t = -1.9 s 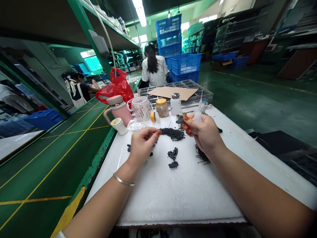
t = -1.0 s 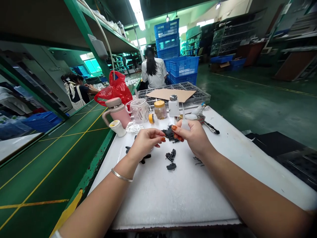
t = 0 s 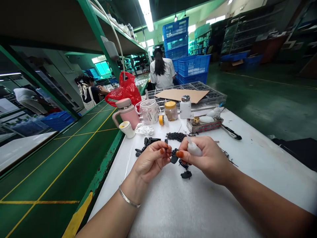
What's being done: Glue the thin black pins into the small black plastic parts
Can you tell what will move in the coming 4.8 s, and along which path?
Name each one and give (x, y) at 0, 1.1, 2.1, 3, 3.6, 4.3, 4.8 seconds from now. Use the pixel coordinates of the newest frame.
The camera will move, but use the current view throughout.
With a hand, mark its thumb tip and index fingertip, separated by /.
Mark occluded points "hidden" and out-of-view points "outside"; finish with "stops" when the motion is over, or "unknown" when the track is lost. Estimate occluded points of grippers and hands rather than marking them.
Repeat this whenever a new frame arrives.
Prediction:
white glue squeeze bottle: (194, 149) (194, 160) (186, 172) (186, 174) (190, 175) (191, 178) (191, 183)
small black plastic part: (174, 157) (173, 159) (172, 160) (172, 160) (173, 159) (173, 161) (172, 164)
left hand: (167, 150)/(166, 146) (167, 153)/(164, 151) (172, 157)/(168, 157) (171, 157)/(169, 158) (171, 158)/(169, 157) (171, 159)/(170, 158) (172, 162)/(168, 162)
right hand: (175, 154)/(183, 161) (180, 160)/(182, 164) (182, 164)/(182, 169) (184, 160)/(185, 169) (186, 157)/(182, 166) (185, 160)/(184, 170) (185, 165)/(182, 173)

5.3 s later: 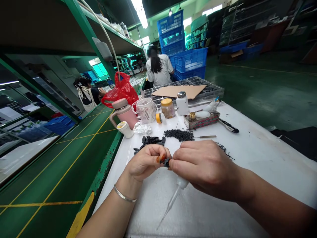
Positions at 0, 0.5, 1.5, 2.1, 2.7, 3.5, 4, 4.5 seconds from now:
white glue squeeze bottle: (182, 182) (181, 172) (179, 157) (194, 152) (198, 134) (208, 136) (205, 131) (200, 127)
small black plastic part: (166, 163) (167, 161) (168, 161) (193, 167) (191, 174) stops
small black plastic part: hidden hidden hidden hidden (158, 143) (157, 137) (158, 139) (159, 142)
left hand: (166, 162)/(162, 160) (166, 160)/(163, 161) (165, 154)/(162, 155) (155, 138)/(154, 136) (160, 145)/(161, 143) (156, 141)/(155, 132) unknown
right hand: (176, 162)/(181, 172) (181, 159)/(176, 167) (177, 158)/(174, 162) (197, 163)/(195, 165) (190, 142)/(196, 143) (212, 144)/(207, 140) (213, 137)/(208, 134) (200, 136)/(194, 134)

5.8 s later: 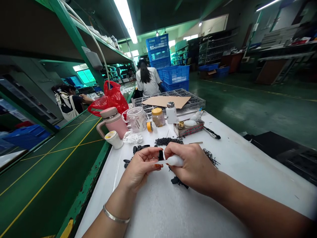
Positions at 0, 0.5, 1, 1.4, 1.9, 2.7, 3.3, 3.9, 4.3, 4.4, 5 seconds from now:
white glue squeeze bottle: (174, 161) (174, 160) (176, 153) (174, 159) (173, 161) (173, 161) (172, 156) (170, 162) (173, 149) (173, 149) (172, 152)
left hand: (164, 164)/(162, 150) (164, 166)/(161, 151) (162, 164)/(157, 150) (157, 156)/(156, 147) (160, 160)/(157, 148) (160, 159)/(156, 149) (160, 157)/(158, 151) (160, 157)/(159, 152) (159, 157)/(162, 154) (158, 157)/(163, 153) (156, 157)/(158, 150)
right hand: (175, 162)/(169, 162) (169, 160)/(166, 163) (163, 158)/(169, 159) (167, 159)/(167, 161) (172, 163)/(171, 163) (172, 163)/(170, 162) (170, 160)/(168, 162) (170, 163)/(166, 165) (162, 159)/(169, 154) (161, 159)/(168, 154) (157, 157)/(165, 156)

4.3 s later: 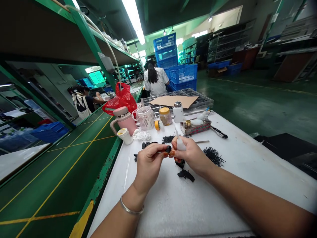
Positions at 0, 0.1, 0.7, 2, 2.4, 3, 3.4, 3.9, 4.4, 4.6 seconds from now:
white glue squeeze bottle: (181, 145) (181, 144) (180, 147) (178, 150) (182, 143) (191, 131) (190, 134) stops
small black plastic part: (168, 149) (169, 148) (166, 147) (165, 152) (163, 146) (164, 148) (168, 151) stops
thin black pin: hidden (171, 150) (167, 151) (167, 155) hidden hidden hidden hidden hidden hidden
left hand: (167, 152)/(170, 148) (167, 152)/(171, 148) (165, 151)/(166, 145) (168, 157)/(166, 144) (165, 150)/(162, 146) (165, 151)/(160, 138) (167, 154)/(164, 139) stops
right hand: (170, 152)/(177, 148) (170, 153)/(176, 148) (166, 151)/(173, 151) (164, 155)/(171, 156) (170, 146)/(174, 147) (185, 133)/(190, 127) (185, 134)/(185, 133) stops

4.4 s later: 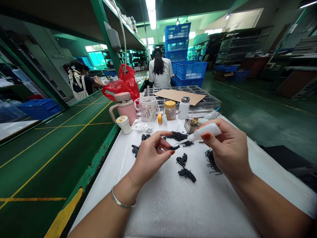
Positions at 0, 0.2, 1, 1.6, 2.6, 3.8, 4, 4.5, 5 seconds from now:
white glue squeeze bottle: (206, 132) (207, 132) (199, 129) (188, 142) (194, 146) stops
small black plastic part: (174, 147) (174, 147) (169, 147) (173, 146) (183, 141) (187, 139) (186, 139) (186, 139) (183, 139)
crumpled white tissue: (142, 127) (142, 127) (142, 127) (142, 127) (146, 127) (146, 129) (146, 129) (158, 131) (174, 147)
left hand: (175, 151)/(172, 134) (174, 151)/(172, 135) (169, 151)/(166, 138) (177, 149)/(167, 133) (140, 129)/(142, 126) (141, 128)/(143, 129) (143, 127)/(144, 125) (158, 125)/(158, 126) (180, 142)/(178, 140)
right hand: (200, 131)/(199, 132) (202, 130)/(200, 132) (191, 135)/(197, 126) (175, 144)/(174, 147) (184, 138)/(187, 142) (185, 136)/(189, 138) (186, 136)/(188, 138) (186, 135)/(187, 137) (184, 136)/(182, 140)

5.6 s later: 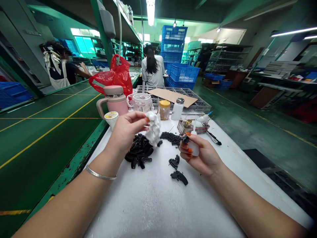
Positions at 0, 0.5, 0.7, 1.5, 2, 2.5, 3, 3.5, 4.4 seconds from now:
white glue squeeze bottle: (194, 145) (193, 145) (198, 137) (196, 136) (202, 132) (189, 139) (200, 134) (204, 132) (191, 145)
small black plastic part: (185, 139) (182, 141) (182, 141) (176, 137) (171, 136) (178, 137) (186, 136) (192, 134) (180, 147)
crumpled white tissue: (153, 128) (131, 121) stops
left hand: (152, 119)/(150, 118) (156, 128)/(157, 128) (179, 144)/(180, 145) (171, 139)/(173, 136) (167, 140)/(171, 137) (175, 139)/(176, 138) (172, 136)/(172, 134) (175, 144)/(178, 146) (171, 143)/(165, 143)
right hand: (187, 136)/(188, 139) (186, 136)/(185, 139) (185, 135)/(183, 141) (183, 133)/(178, 135) (188, 132)/(189, 133) (178, 141)/(176, 143) (185, 133)/(186, 139) (189, 131)/(194, 139) (177, 150)/(184, 156)

